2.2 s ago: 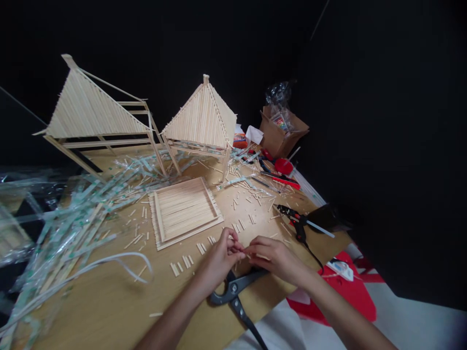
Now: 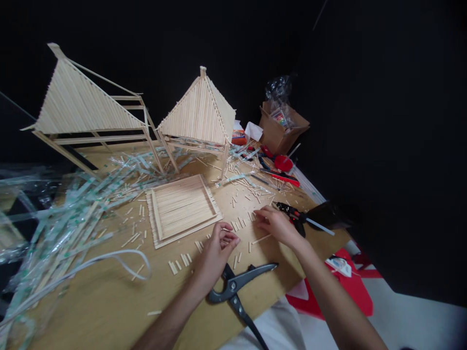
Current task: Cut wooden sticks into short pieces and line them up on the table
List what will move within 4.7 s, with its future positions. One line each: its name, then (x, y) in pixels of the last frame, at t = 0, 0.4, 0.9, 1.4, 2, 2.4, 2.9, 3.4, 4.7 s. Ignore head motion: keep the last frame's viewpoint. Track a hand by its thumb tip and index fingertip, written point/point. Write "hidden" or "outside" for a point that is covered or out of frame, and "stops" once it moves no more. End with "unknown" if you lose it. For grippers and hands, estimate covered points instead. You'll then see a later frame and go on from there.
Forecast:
right hand: (260, 223)/(252, 214) (254, 222)/(247, 212) (255, 220)/(247, 215) (257, 221)/(248, 213) (257, 221)/(250, 213) (257, 220)/(250, 214) (256, 221)/(250, 215) (256, 221)/(250, 215) (326, 197)/(288, 176)

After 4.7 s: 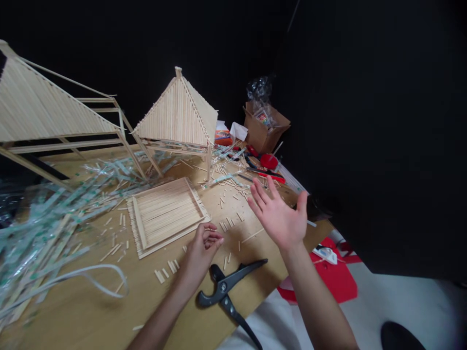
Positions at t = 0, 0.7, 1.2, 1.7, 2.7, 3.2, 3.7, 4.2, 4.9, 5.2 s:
short wooden stick piece: (239, 246) (239, 246) (239, 246) (239, 246) (239, 246) (242, 235) (241, 217) stops
left hand: (223, 239)/(215, 230) (222, 236)/(214, 230) (236, 249)/(235, 248) (257, 278)/(259, 274) (258, 291)/(261, 278) (268, 286)/(261, 282) (268, 277)/(261, 283) (266, 280)/(261, 284) (270, 277)/(261, 283) (265, 280)/(264, 283)
right hand: (304, 191)/(269, 173) (246, 218)/(241, 205) (244, 221)/(238, 214) (244, 220)/(239, 214) (247, 241)/(243, 233) (244, 239)/(240, 233) (243, 222)/(240, 215) stops

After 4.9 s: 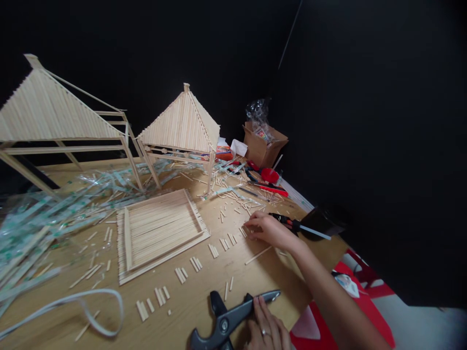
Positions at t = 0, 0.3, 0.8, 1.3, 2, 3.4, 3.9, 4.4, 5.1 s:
left hand: (283, 309)/(273, 318) (277, 313)/(276, 318) (281, 307)/(275, 320) (288, 307)/(278, 321) (284, 309)/(273, 319) (276, 335)/(274, 318) (276, 337)/(273, 316) (278, 339)/(274, 316) (279, 336)/(274, 317)
right hand: (249, 237)/(242, 226) (247, 239)/(240, 227) (247, 238)/(241, 229) (270, 207)/(267, 197) (256, 211)/(254, 213) (243, 237)/(241, 239) (238, 238)/(235, 240) (239, 239)/(236, 241) (251, 231)/(249, 233)

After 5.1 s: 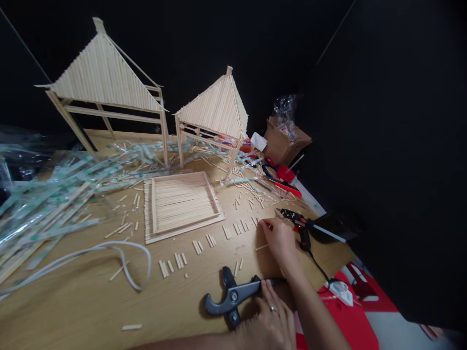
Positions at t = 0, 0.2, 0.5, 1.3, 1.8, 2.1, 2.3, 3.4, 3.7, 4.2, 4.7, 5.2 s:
small bunch of short wooden sticks: (258, 222) (257, 222) (256, 222) (254, 224) (263, 226) (269, 235) (269, 237) (273, 235) (272, 233) (271, 231) (274, 236) (278, 246)
left hand: (283, 316)/(280, 299) (281, 316)/(279, 299) (282, 317)/(279, 299) (283, 318)/(279, 298) (259, 244)/(259, 250) (267, 225)/(259, 222) (269, 224)/(261, 224) (274, 228)/(269, 227) (270, 224)/(265, 223) (270, 225)/(266, 222) (274, 229)/(272, 224) (259, 259)/(283, 245)
right hand: (264, 221)/(261, 223) (262, 223)/(258, 224) (262, 223)/(258, 225) (258, 225)/(259, 227) (264, 224)/(265, 225) (267, 232)/(266, 232) (266, 232)/(264, 233) (283, 248)/(277, 239) (281, 248)/(278, 235) (277, 241)/(273, 243) (277, 242)/(273, 247) (283, 248)/(278, 256)

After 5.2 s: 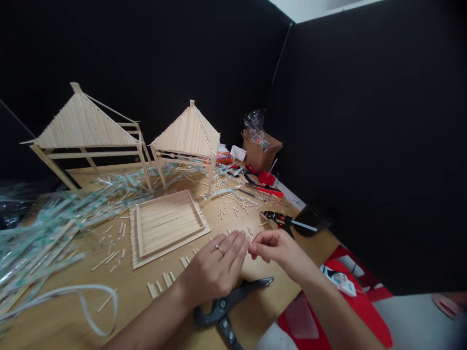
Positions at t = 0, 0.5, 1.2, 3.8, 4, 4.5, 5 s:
dark grey cutting pliers: (222, 304) (223, 303) (290, 278) (303, 320) (293, 279) (243, 286) (240, 286)
small bunch of short wooden sticks: (249, 245) (236, 229) (247, 240) hidden (259, 259) (253, 258) (247, 256)
left hand: (234, 261)/(253, 243) (240, 232)/(240, 233) (240, 245)/(245, 241) (287, 311)/(290, 323) (263, 262)/(263, 266) (232, 239)/(239, 236) (239, 268)/(247, 257)
right hand: (251, 245)/(250, 254) (241, 325)/(243, 266) (289, 284)/(281, 254) (309, 340)/(308, 309) (299, 304)/(299, 276) (253, 304)/(246, 262) (249, 258)/(248, 259)

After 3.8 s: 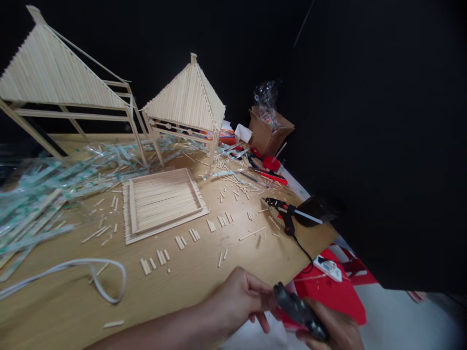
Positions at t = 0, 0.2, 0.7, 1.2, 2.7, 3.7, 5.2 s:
dark grey cutting pliers: (296, 307) (289, 268) (237, 270) stops
small bunch of short wooden sticks: hidden (257, 247) (251, 245) (245, 243) (238, 216) stops
left hand: (283, 303)/(283, 312) (262, 252)/(261, 254) (230, 225)/(238, 222) (235, 255)/(245, 245) (265, 307)/(273, 294) (264, 306)/(270, 294) (263, 298)/(268, 290)
right hand: (300, 327)/(302, 298) (293, 291)/(296, 266) (247, 289)/(243, 248) (247, 246)/(245, 246) (243, 219)/(245, 221) (242, 214)/(244, 216) (248, 216)/(244, 211)

